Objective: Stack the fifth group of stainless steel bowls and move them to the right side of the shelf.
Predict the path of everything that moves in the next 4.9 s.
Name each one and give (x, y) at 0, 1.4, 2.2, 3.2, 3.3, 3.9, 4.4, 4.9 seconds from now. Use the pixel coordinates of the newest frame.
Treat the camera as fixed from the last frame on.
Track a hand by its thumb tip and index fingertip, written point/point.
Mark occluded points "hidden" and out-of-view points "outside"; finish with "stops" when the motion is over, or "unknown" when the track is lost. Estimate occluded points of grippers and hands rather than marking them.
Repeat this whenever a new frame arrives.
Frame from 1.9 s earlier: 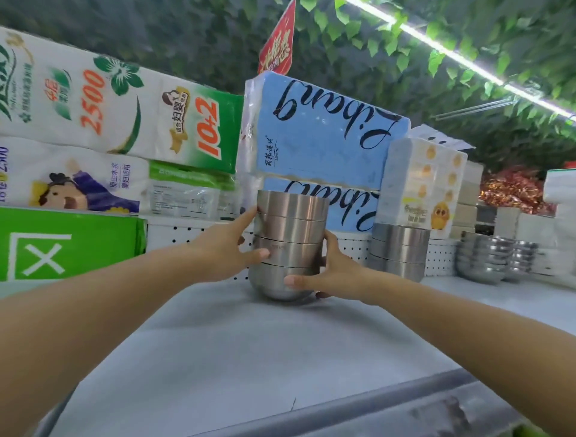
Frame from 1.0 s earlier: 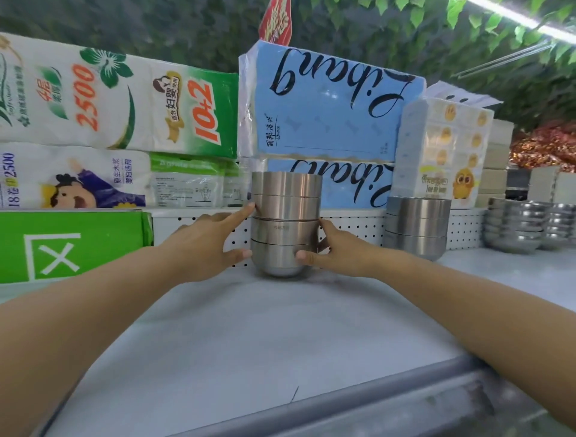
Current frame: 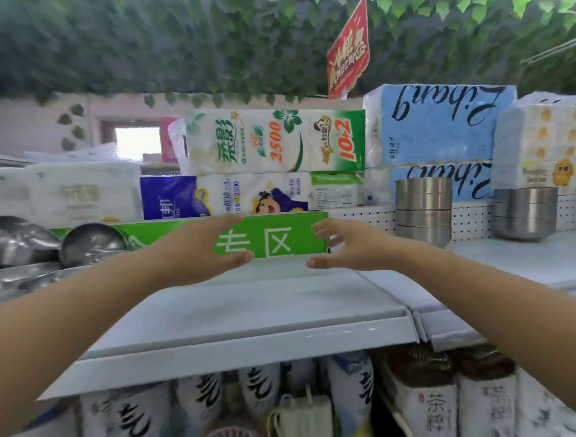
small rounded steel bowl: (301, 266) hidden hidden (17, 299) (18, 298) (21, 299) (33, 297) (28, 299)
small rounded steel bowl: (320, 232) hidden hidden (8, 276) (9, 275) (13, 276) (25, 276) (24, 281)
small rounded steel bowl: hidden hidden hidden (105, 265) (101, 266) (99, 250) (24, 247) (23, 262)
left hand: (255, 253)/(244, 214) (5, 282)/outside (28, 311)/(11, 282) (8, 285)/outside (6, 286)/outside outside (2, 280)/outside (6, 279)/outside
right hand: (306, 264)/(310, 227) (52, 256)/(106, 216) (48, 260)/(104, 213) (102, 250)/(139, 231) (89, 257)/(139, 231) (77, 253)/(133, 223) (11, 246)/(73, 212) (19, 252)/(54, 231)

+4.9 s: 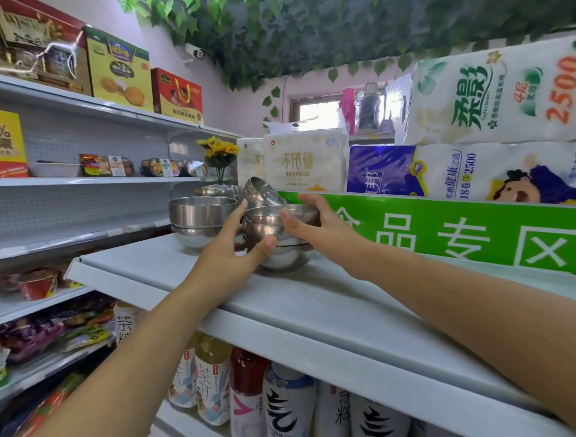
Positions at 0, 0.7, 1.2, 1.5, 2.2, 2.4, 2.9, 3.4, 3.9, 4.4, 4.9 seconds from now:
small rounded steel bowl: (284, 258) (264, 253) (267, 253) (282, 257) (283, 258) (285, 258) (280, 257) (326, 244) stops
small rounded steel bowl: (283, 240) (260, 232) (263, 232) (280, 236) (282, 241) (283, 241) (281, 233) (330, 226) stops
small rounded steel bowl: (280, 221) (259, 213) (259, 215) (274, 220) (277, 228) (278, 228) (281, 220) (331, 215) stops
small rounded steel bowl: hidden (315, 231) (313, 196) (280, 189) (277, 207) (279, 207) (284, 206) (332, 201) stops
small rounded steel bowl: (263, 192) (263, 192) (263, 192) (263, 192) (263, 192) (263, 192) (263, 192) (275, 195) (276, 196) (274, 176) (323, 170)
left hand: (276, 236)/(247, 195) (257, 230)/(229, 198) (259, 231)/(222, 198) (270, 238)/(231, 198) (273, 237)/(253, 215) (274, 240)/(256, 223) (263, 228)/(262, 233) (270, 186)/(262, 180) (276, 184)/(263, 185) (273, 174)/(254, 179) (319, 175)/(310, 175)
right hand: (281, 211)/(296, 195) (316, 234)/(328, 227) (329, 191)/(339, 199) (310, 185)/(317, 190) (298, 218)/(304, 199) (299, 219)/(305, 200) (274, 236)/(319, 196) (319, 228)/(356, 201) (317, 234)/(358, 196) stops

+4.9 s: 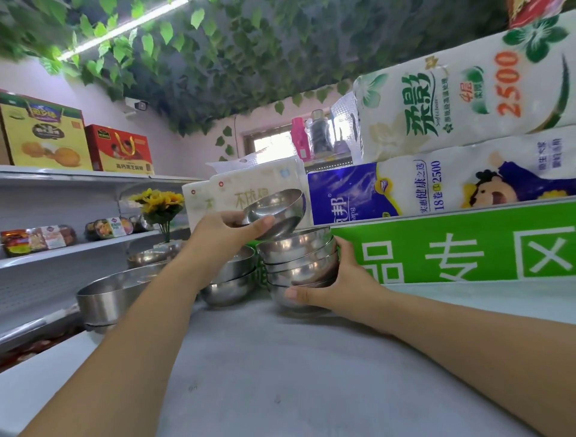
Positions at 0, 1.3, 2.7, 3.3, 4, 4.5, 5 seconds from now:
small rounded steel bowl: (301, 298) (298, 297) (297, 296) (349, 276) hidden hidden hidden
small rounded steel bowl: (301, 278) (295, 278) (298, 276) (349, 249) hidden hidden hidden
small rounded steel bowl: (300, 263) (293, 265) (298, 264) (347, 233) hidden hidden hidden
small rounded steel bowl: (296, 246) (296, 252) (298, 249) (347, 214) hidden hidden hidden
small rounded steel bowl: (275, 213) (294, 234) (293, 230) (341, 191) hidden hidden hidden
left hand: (274, 218)/(263, 219) (299, 232)/(285, 226) (291, 229)/(279, 231) (338, 191)/(321, 204) unknown
right hand: (287, 291)/(328, 231) (300, 262)/(326, 248) (296, 297)/(324, 250) (356, 280)/(377, 218) unknown

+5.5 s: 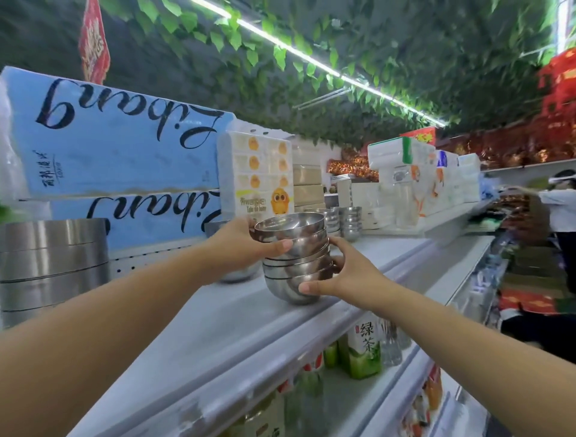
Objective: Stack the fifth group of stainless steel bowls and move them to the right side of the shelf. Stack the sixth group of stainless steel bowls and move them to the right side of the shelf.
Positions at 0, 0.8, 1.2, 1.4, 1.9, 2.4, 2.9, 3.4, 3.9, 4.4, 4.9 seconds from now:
small rounded steel bowl: (295, 289) (310, 258) (302, 255) (302, 254) (300, 253) (299, 252) (302, 251) (302, 251) hidden hidden hidden
small rounded steel bowl: (296, 271) (312, 246) (304, 243) (303, 243) (302, 243) (301, 242) (301, 241) (301, 241) hidden hidden hidden
small rounded steel bowl: (295, 260) (312, 239) (305, 237) (305, 237) (303, 236) (302, 236) (300, 234) (300, 234) hidden hidden hidden
small rounded steel bowl: (297, 247) (313, 232) (306, 229) (307, 229) (304, 228) (303, 228) (299, 227) (299, 227) hidden hidden hidden
small rounded steel bowl: (291, 228) (312, 219) (305, 218) (305, 218) (301, 218) (301, 218) (298, 218) (298, 218) hidden hidden hidden
left hand: (296, 243)/(281, 236) (304, 249)/(291, 213) (305, 228)/(292, 208) (311, 225)/(288, 209) (307, 223)/(285, 209) (303, 224)/(286, 216) (304, 239)/(284, 218) (108, 283)/(76, 238) unknown
right hand: (299, 289)/(318, 237) (316, 259)/(317, 233) (310, 250)/(313, 227) (309, 249)/(310, 229) (308, 252)/(309, 231) (305, 251)/(311, 225) (312, 254)/(315, 228) (163, 292)/(180, 241) unknown

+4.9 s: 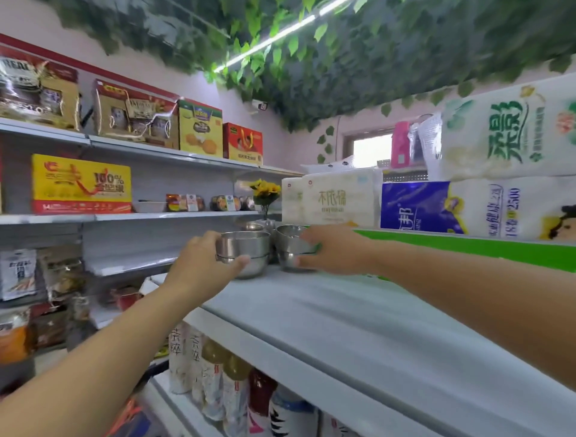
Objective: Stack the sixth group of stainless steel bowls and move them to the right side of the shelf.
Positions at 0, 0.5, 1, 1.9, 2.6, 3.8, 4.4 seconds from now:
large straight-sided steel bowl: (244, 244) (243, 245) (238, 238) (297, 272) (299, 280) (305, 275) (308, 273)
large straight-sided steel bowl: (293, 239) (293, 239) (300, 237) (315, 227) (308, 250) (316, 250) (317, 247)
left hand: (251, 255)/(226, 239) (252, 246)/(227, 225) (245, 242)/(228, 224) (291, 271)/(274, 226) (290, 279)/(279, 228) (259, 210)/(256, 213) (262, 219)/(262, 223)
right hand: (293, 258)/(301, 240) (283, 242)/(302, 237) (295, 234)/(305, 236) (329, 225)/(331, 229) (322, 250)/(326, 249) (288, 269)/(340, 234) (294, 269)/(339, 236)

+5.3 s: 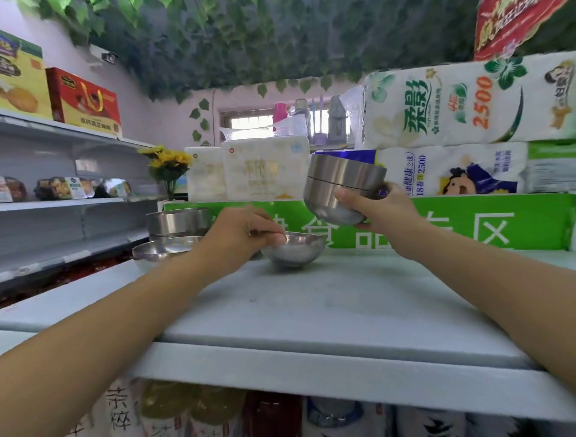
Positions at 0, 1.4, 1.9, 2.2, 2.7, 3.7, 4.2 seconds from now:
large straight-sided steel bowl: (337, 202) (256, 265) (256, 265) (253, 265) (254, 267) (286, 247) (558, 241)
large straight-sided steel bowl: (347, 173) (257, 227) (258, 229) (257, 228) (259, 233) (287, 209) (560, 188)
small rounded steel bowl: (294, 249) hidden hidden (237, 244) stops
large straight-sided steel bowl: (179, 222) (184, 218) (179, 210) (191, 177) (238, 180) (289, 167) outside
left hand: (282, 239)/(284, 231) (197, 200)/(188, 205) (188, 197)/(183, 205) (192, 174)/(192, 178) (226, 182)/(226, 183) (276, 180)/(258, 157) outside/(502, 144)
right hand: (337, 192)/(359, 183) (272, 257)/(277, 223) (270, 264)/(275, 220) (267, 262)/(271, 222) (271, 267)/(274, 234) (303, 241)/(301, 221) outside/(549, 193)

